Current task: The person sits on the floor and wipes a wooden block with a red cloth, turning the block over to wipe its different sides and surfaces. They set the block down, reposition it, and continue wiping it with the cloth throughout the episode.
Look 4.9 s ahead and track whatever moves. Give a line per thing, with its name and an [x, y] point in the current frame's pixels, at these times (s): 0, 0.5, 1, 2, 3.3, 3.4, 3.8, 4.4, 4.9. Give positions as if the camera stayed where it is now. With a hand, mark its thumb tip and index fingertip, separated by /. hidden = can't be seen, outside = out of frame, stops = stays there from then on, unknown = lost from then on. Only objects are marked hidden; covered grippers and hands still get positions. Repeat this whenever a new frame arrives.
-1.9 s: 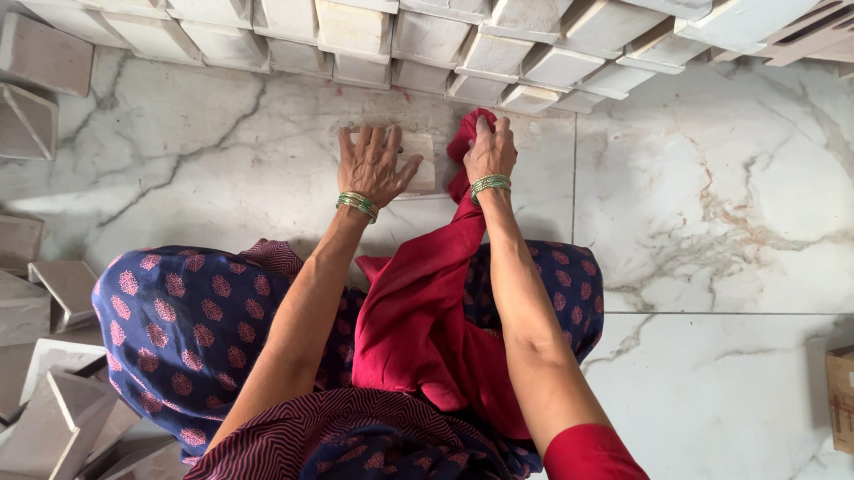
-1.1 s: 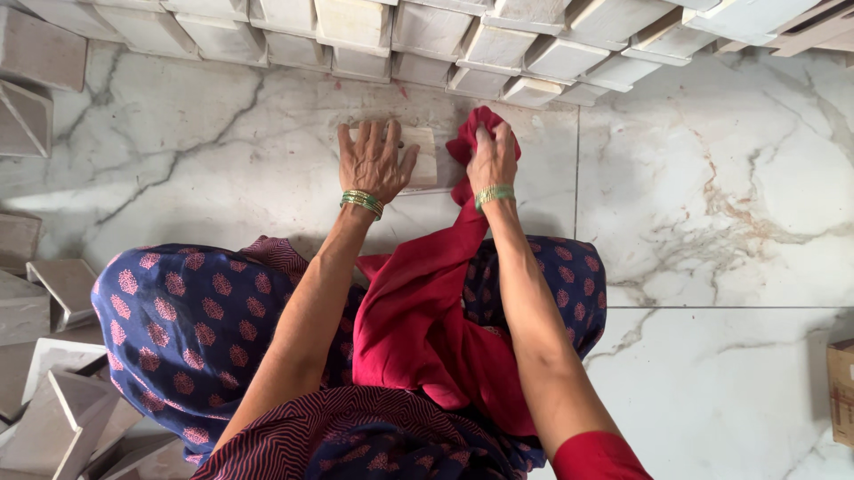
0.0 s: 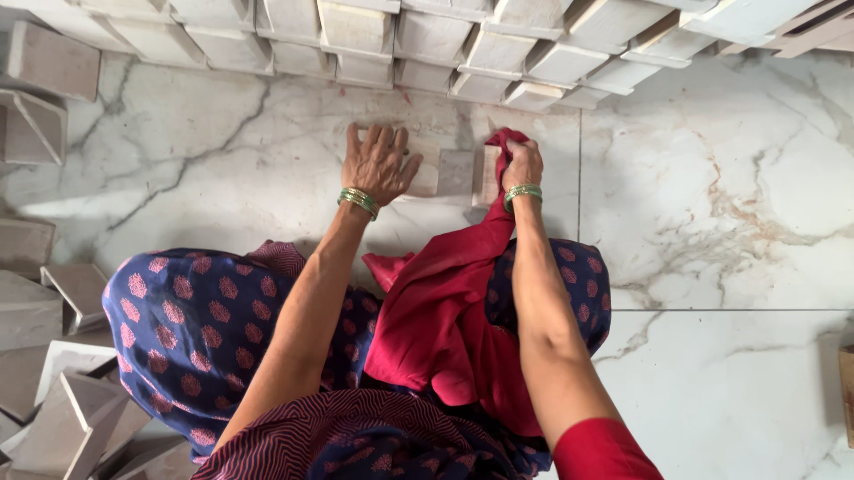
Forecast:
red cloth: [443, 293] [437, 302] [438, 301] [419, 292] [399, 292] [402, 292] [391, 298] stops
left hand: [418, 158]/[399, 132] [416, 153]/[397, 132] [416, 152]/[396, 130] [401, 171]/[365, 123] [378, 199]/[346, 142] [380, 203]/[346, 139] [379, 195]/[346, 141] [376, 189]/[351, 153] [379, 184]/[355, 149]
right hand: [515, 155]/[510, 136] [493, 201]/[504, 193] [510, 204]/[523, 193] [429, 171]/[425, 142] [388, 158]/[383, 138] [407, 155]/[405, 131] [377, 167]/[366, 146] [367, 168]/[363, 154] [337, 147]/[331, 137]

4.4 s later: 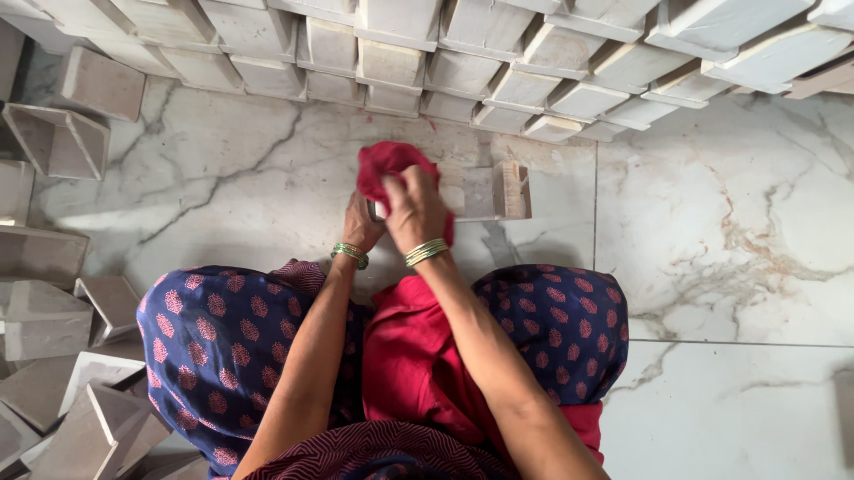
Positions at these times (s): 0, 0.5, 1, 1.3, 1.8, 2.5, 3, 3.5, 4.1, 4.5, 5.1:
red cloth: [411, 320] [413, 314] [410, 317] [415, 325] [408, 326] [422, 321] [417, 322] [411, 331] [426, 325] [418, 331] [433, 324]
left hand: [399, 212]/[376, 177] [402, 208]/[380, 174] [398, 222]/[368, 169] [403, 219]/[371, 165] [401, 226]/[372, 169] [403, 223]/[377, 167] [404, 223]/[374, 165] [401, 204]/[388, 169] [406, 227]/[372, 162] [405, 211]/[375, 164] [421, 231]/[386, 190]
right hand: [394, 193]/[392, 180] [365, 172]/[359, 162] [391, 195]/[382, 176] [428, 223]/[415, 206] [397, 222]/[383, 211] [444, 187]/[441, 161] [413, 181]/[404, 161] [387, 217]/[376, 209] [432, 204]/[431, 180] [406, 218]/[392, 201] [472, 208]/[486, 201]

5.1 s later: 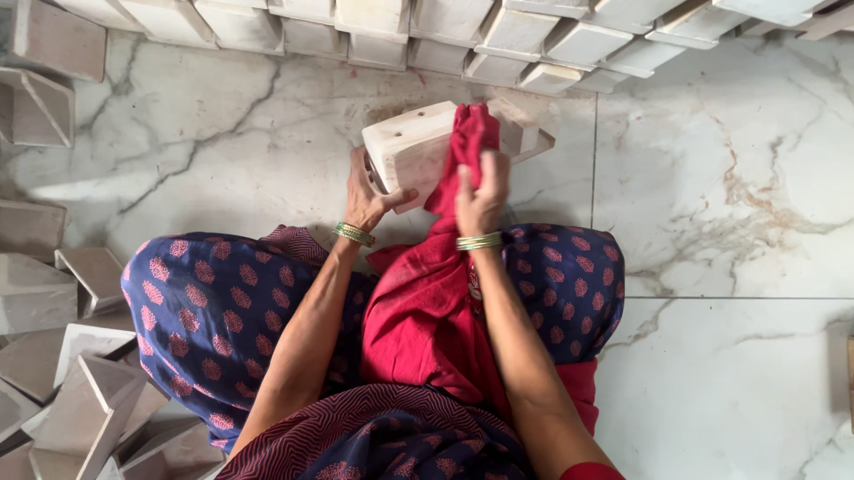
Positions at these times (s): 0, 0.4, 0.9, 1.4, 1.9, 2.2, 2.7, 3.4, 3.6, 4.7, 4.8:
pale wooden block holder: [443, 151] [446, 147] [448, 147] [435, 144] [435, 134] [435, 143] [445, 155] [451, 167] [450, 168] [441, 164] [438, 164]
left hand: [412, 192]/[374, 150] [402, 187]/[373, 154] [400, 184]/[376, 153] [393, 179]/[375, 150] [388, 170]/[373, 147] [393, 172]/[374, 149] [406, 197]/[381, 137] [380, 214]/[384, 143] [402, 227]/[374, 140] [411, 216]/[370, 140] [412, 216]/[371, 141]
right hand: [464, 165]/[479, 157] [438, 164]/[431, 145] [420, 156]/[410, 127] [470, 178]/[461, 158] [425, 198]/[413, 177] [488, 173]/[488, 149] [496, 184]/[512, 162] [475, 176]/[497, 156] [476, 177]/[497, 160] [443, 181]/[445, 167] [452, 179]/[455, 164]

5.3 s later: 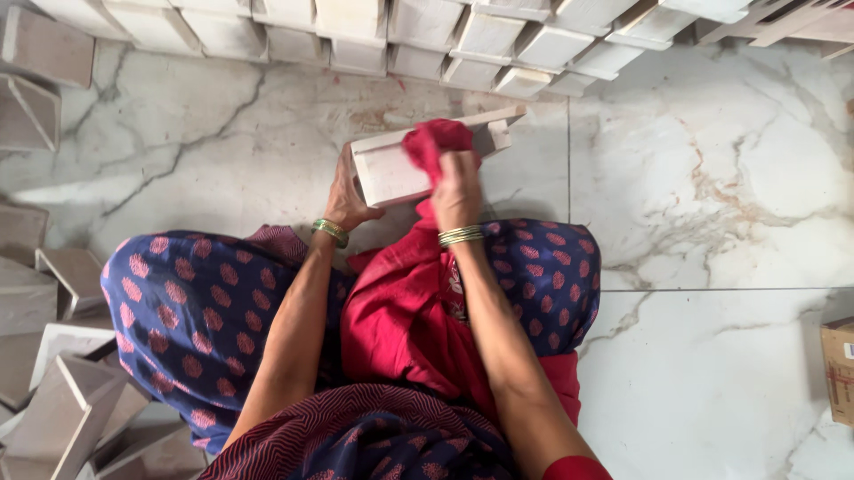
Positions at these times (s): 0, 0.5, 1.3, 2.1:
left hand: [389, 210]/[348, 137] [391, 210]/[345, 139] [389, 209]/[353, 145] [384, 223]/[369, 168]
right hand: [450, 173]/[447, 155] [371, 147]/[365, 135] [361, 152]/[355, 143] [346, 191]/[331, 178]

